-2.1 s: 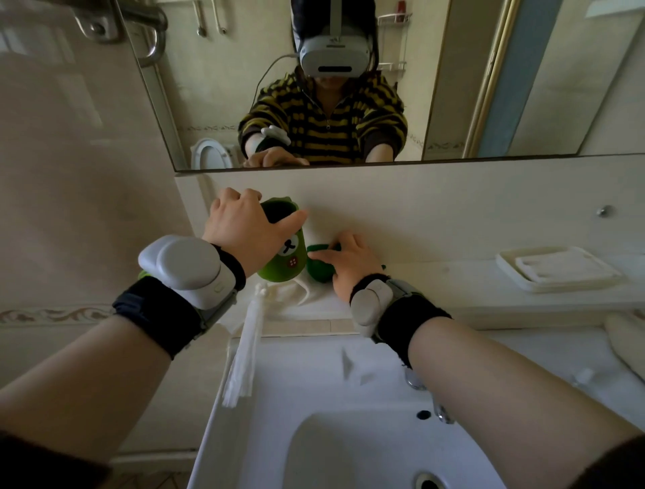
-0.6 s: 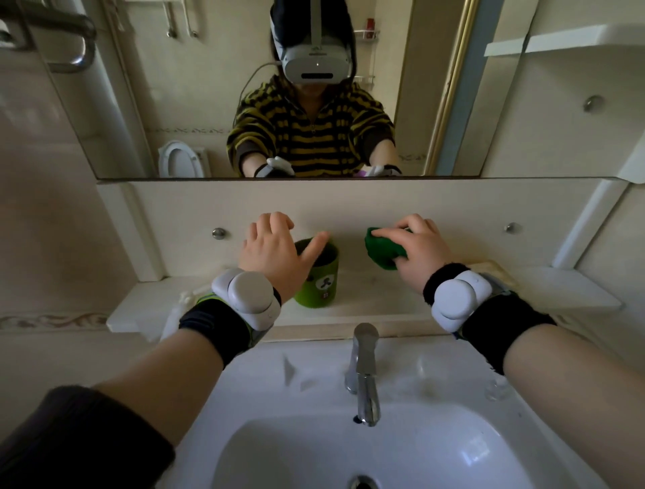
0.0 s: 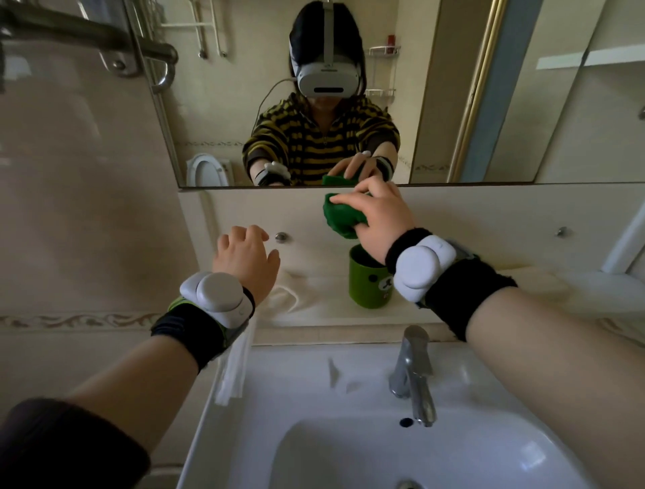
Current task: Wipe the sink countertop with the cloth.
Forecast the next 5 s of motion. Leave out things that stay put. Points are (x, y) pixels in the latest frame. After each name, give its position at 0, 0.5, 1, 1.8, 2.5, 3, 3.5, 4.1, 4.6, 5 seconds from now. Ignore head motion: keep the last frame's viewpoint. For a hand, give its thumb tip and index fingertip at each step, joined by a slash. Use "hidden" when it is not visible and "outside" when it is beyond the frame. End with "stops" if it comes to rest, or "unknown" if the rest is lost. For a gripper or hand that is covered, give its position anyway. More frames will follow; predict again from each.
dark green cloth: (344, 215) (294, 225) (294, 200) (295, 225) (294, 239) (297, 268) (292, 244) (275, 227) (276, 233) (277, 234)
left hand: (273, 247)/(260, 231) (243, 274)/(226, 258) (239, 281)/(239, 264) (239, 283)/(244, 283) (256, 275)/(228, 307) (265, 277)/(237, 305) (271, 289)/(260, 285) (264, 286)/(259, 288) (232, 256)/(231, 234) (237, 265)/(218, 225)
right hand: (364, 217)/(335, 193) (312, 229)/(286, 203) (311, 217)/(294, 187) (311, 244)/(292, 215) (305, 258)/(296, 228) (311, 281)/(296, 262) (311, 260)/(292, 234) (293, 245)/(272, 219) (291, 247)/(271, 225) (294, 250)/(273, 226)

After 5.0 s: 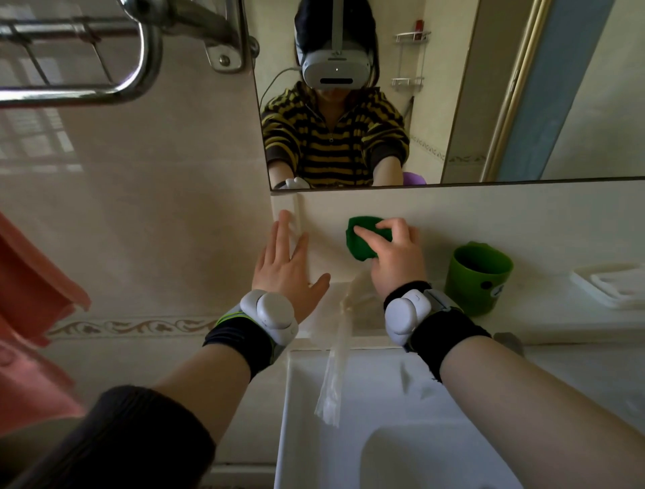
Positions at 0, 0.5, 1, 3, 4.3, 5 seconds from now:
dark green cloth: (367, 237) (366, 252) (359, 253) (326, 270) (294, 266) (305, 270)
left hand: (327, 271)/(304, 228) (330, 277)/(312, 231) (330, 279)/(314, 232) (288, 276)/(302, 262) (236, 250)/(261, 239) (256, 253)/(283, 228)
right hand: (386, 254)/(362, 229) (387, 267)/(362, 245) (381, 267)/(354, 242) (330, 275)/(323, 260) (301, 273)/(283, 252) (305, 272)/(309, 265)

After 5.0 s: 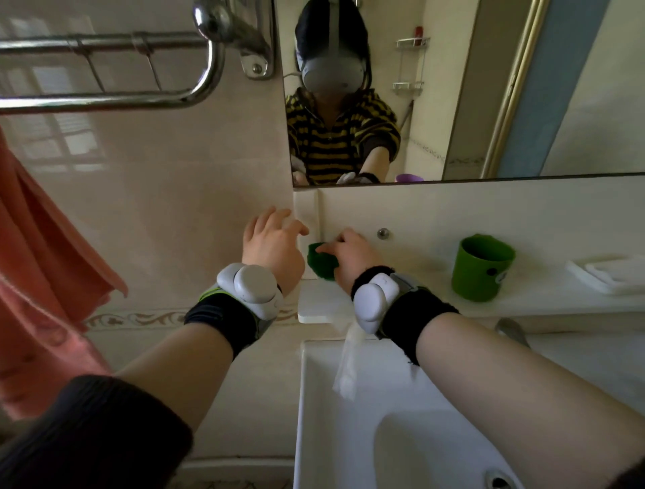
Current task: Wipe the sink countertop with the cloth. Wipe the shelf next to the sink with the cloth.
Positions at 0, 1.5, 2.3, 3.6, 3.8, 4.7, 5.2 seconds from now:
dark green cloth: (324, 260) outside outside outside outside outside outside
left hand: (281, 244)/(305, 221) outside outside outside outside outside outside
right hand: (323, 262)/(327, 256) outside outside outside outside outside outside

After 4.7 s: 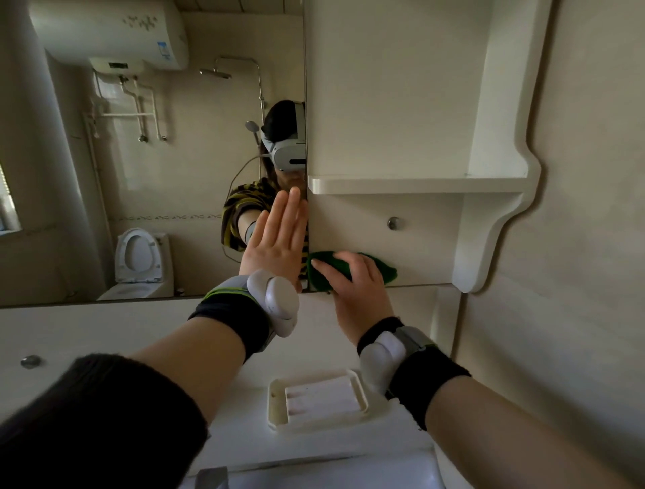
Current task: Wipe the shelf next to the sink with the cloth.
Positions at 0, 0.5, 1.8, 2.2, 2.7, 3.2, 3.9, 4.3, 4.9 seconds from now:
dark green cloth: (349, 270) (361, 212) (365, 268) (388, 210) (384, 220) (386, 251) (424, 215) (428, 218) (428, 254)
left hand: (304, 252)/(295, 196) (326, 283)/(296, 198) (340, 269)/(290, 197) (336, 285)/(293, 199) (343, 282)/(293, 194) (346, 281)/(293, 195) (342, 287)/(292, 197) stops
right hand: (337, 284)/(320, 257) (355, 228)/(336, 199) (364, 292)/(339, 268) (381, 224)/(364, 195) (385, 236)/(364, 213) (382, 279)/(364, 252) (416, 234)/(413, 202) (418, 242)/(408, 210) (420, 279)/(409, 250)

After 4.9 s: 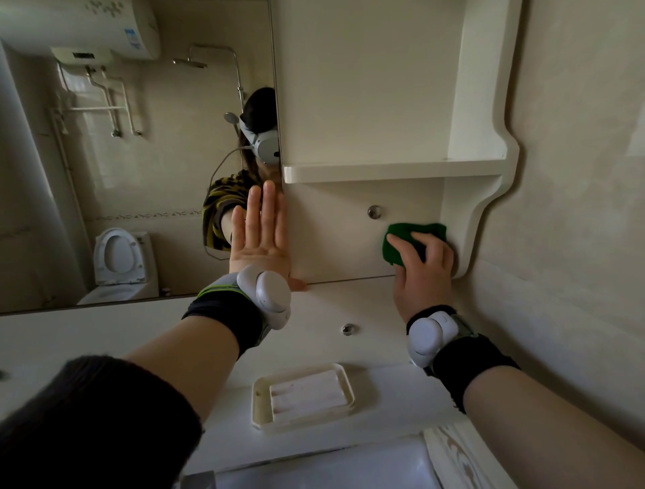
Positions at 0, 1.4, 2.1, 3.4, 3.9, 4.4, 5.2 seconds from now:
dark green cloth: (410, 242) (367, 200) (339, 171) (449, 168) (454, 168) (369, 174) (322, 173)
left hand: (320, 281)/(265, 187) (289, 191)/(268, 144) (304, 178)/(294, 174) (306, 171)/(292, 167) (307, 172)/(292, 170) (309, 174)/(295, 170) (263, 171)/(284, 157)
right hand: (403, 269)/(391, 239) (372, 224)/(352, 184) (330, 192)/(311, 148) (452, 194)/(434, 146) (453, 196)/(440, 146) (359, 195)/(348, 147) (298, 155)/(299, 159)

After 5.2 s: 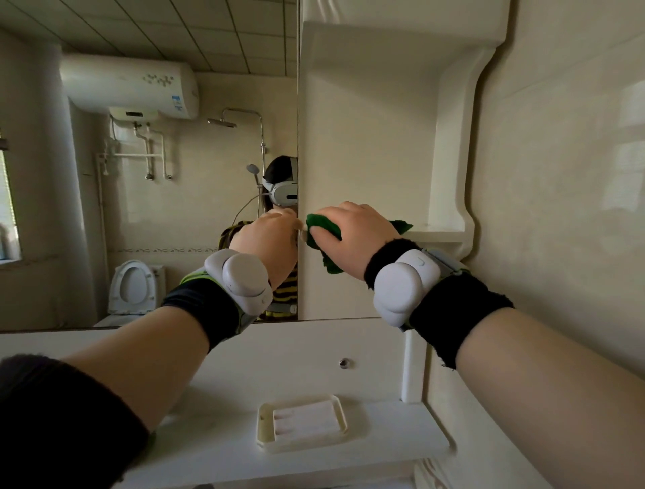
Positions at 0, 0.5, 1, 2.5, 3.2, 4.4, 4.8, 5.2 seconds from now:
dark green cloth: (329, 236) (335, 236) (331, 228) (315, 219) (311, 217) (327, 216) (332, 217) (345, 222)
left hand: (286, 231)/(301, 221) (285, 207)/(297, 204) (299, 206)/(304, 207) (330, 234)/(300, 187) (327, 240)/(285, 161) (336, 237)/(311, 239) (353, 230)/(318, 224) (354, 237)/(316, 224)
right hand: (312, 224)/(313, 225) (311, 211)/(306, 206) (311, 205)/(305, 207) (308, 210)/(309, 219) (301, 212)/(307, 225) (325, 216)/(326, 220) (329, 216)/(323, 220) (340, 217)/(335, 225)

